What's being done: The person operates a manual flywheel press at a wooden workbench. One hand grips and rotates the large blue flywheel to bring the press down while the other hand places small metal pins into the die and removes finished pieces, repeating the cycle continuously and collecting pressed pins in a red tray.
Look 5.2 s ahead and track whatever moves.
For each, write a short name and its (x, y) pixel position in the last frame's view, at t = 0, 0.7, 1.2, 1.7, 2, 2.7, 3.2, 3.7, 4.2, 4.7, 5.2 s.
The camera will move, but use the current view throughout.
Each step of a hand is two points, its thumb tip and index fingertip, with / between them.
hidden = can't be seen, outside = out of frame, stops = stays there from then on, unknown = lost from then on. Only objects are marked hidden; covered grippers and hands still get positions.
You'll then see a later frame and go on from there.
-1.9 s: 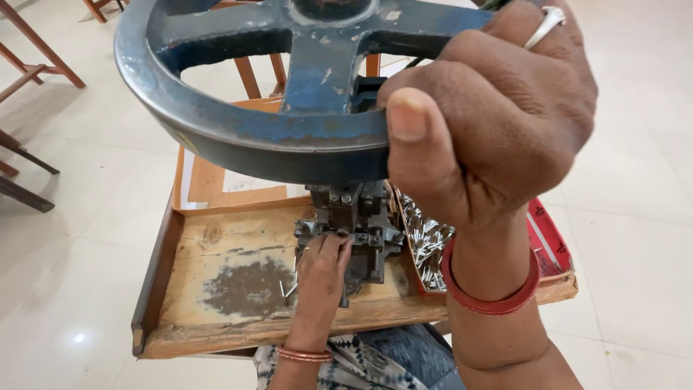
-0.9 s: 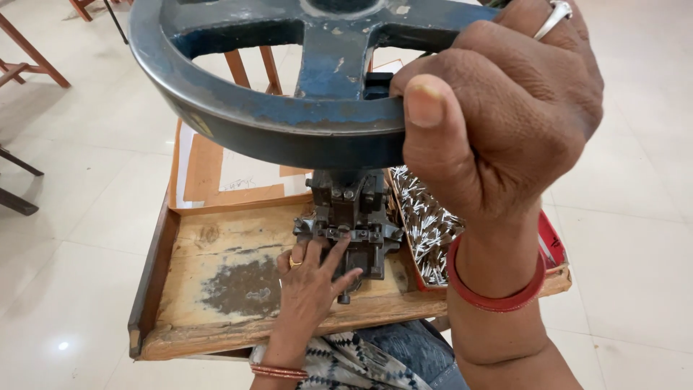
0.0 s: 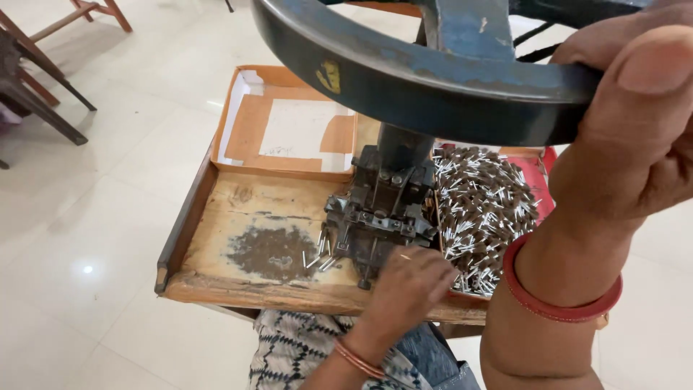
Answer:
large blue flywheel: (466, 49) (458, 24) outside outside outside (472, 25) (459, 10) (508, 9) (500, 9) outside (475, 8)
small metal pin: hidden (299, 218) (388, 212) (388, 211) hidden hidden hidden hidden hidden hidden hidden
small metal pin: hidden hidden (307, 228) (307, 228) (307, 228) (307, 228) (319, 217) (394, 214) (392, 212) hidden hidden
left hand: (450, 278)/(452, 270) (295, 234)/(288, 231) (394, 225)/(389, 219) (400, 259)/(393, 218) (393, 254)/(387, 213) (419, 249)/(407, 248) (311, 231)/(307, 226) (395, 225)/(390, 219) (400, 257)/(396, 218) (401, 239)/(399, 210) (451, 240)/(452, 225)
right hand: (584, 71)/(516, 73) (616, 56)/(548, 56) (574, 41)/(550, 63) (607, 52)/(579, 67) (319, 9)/(386, 82) (637, 58)/(549, 64) (581, 53)/(538, 59) (599, 51)/(562, 62) (601, 38)/(567, 65) outside/(360, 66) outside/(580, 57)

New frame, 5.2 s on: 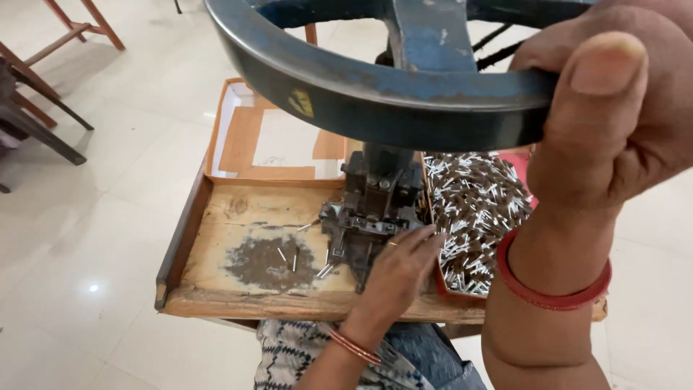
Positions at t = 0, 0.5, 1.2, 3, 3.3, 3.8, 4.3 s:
large blue flywheel: (431, 46) (431, 47) (437, 51) (425, 62) (410, 54) (414, 60) (438, 45)
small metal pin: (305, 226) (314, 229) (381, 227) hidden hidden hidden hidden
small metal pin: (281, 255) (281, 255) (281, 255) (281, 264) (356, 248) (377, 229) (383, 227)
left hand: (442, 250)/(442, 236) (307, 238)/(302, 235) (399, 269)/(382, 232) (275, 273)/(272, 267) (346, 261)/(344, 253) (389, 273)/(373, 233) (389, 265)/(383, 235)
right hand: (605, 66)/(528, 81) (611, 81)/(532, 79) (544, 90)/(511, 89) (617, 99)/(558, 100) (526, 69)/(497, 88) (503, 101)/(485, 98) (532, 104)/(506, 106)

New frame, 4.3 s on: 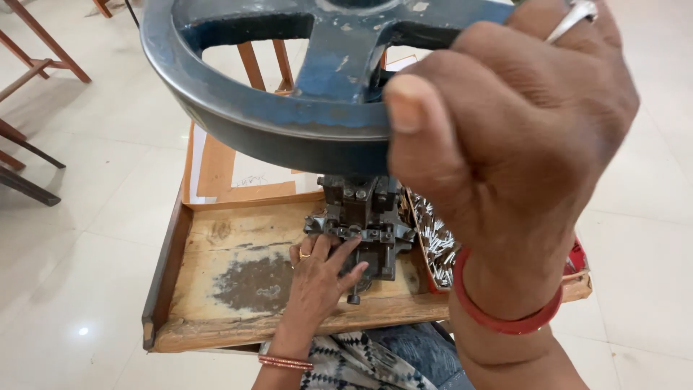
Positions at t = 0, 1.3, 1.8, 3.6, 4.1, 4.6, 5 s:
large blue flywheel: (341, 56) (346, 82) (338, 69) (357, 75) (350, 66) (328, 58) (332, 63)
small metal pin: hidden (306, 271) (350, 237) hidden hidden hidden hidden
small metal pin: hidden hidden hidden (297, 270) (281, 254) (352, 236) (352, 231)
left hand: (365, 269)/(356, 239) (294, 283)/(303, 258) (355, 247)/(349, 245) (386, 290)/(384, 286) (274, 268)/(272, 261) (355, 248)/(347, 245) (372, 269)/(354, 234)
right hand: (437, 112)/(426, 110) (433, 108)/(405, 103) (418, 101)/(423, 99) (527, 98)/(488, 106) (485, 73)/(445, 78) (420, 80)/(420, 89) (410, 91)/(408, 92)

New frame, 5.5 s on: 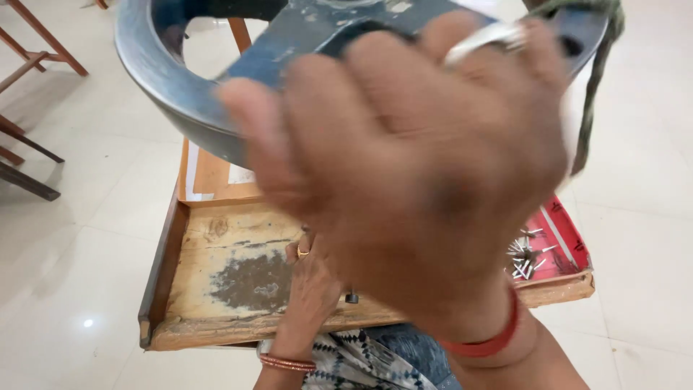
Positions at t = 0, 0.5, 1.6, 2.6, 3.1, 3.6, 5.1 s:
large blue flywheel: (325, 32) (297, 92) (296, 74) (319, 62) (324, 63) (311, 26) (287, 75)
small metal pin: (287, 289) (287, 289) (296, 267) (346, 232) (353, 226) hidden hidden
small metal pin: (291, 284) (291, 284) (291, 284) (291, 284) (291, 284) (291, 284) (329, 249)
left hand: (361, 260)/(355, 233) (368, 259)/(375, 242) (291, 283)/(287, 273) (351, 244)/(345, 236) (366, 271)/(357, 232) (355, 264)/(355, 237) (326, 258)/(321, 254)
right hand: (251, 73)/(340, 130) (388, 117)/(392, 108) (439, 111)/(398, 95) (383, 92)/(383, 89) (373, 91)/(387, 88) (265, 97)/(343, 134) (399, 116)/(397, 94)

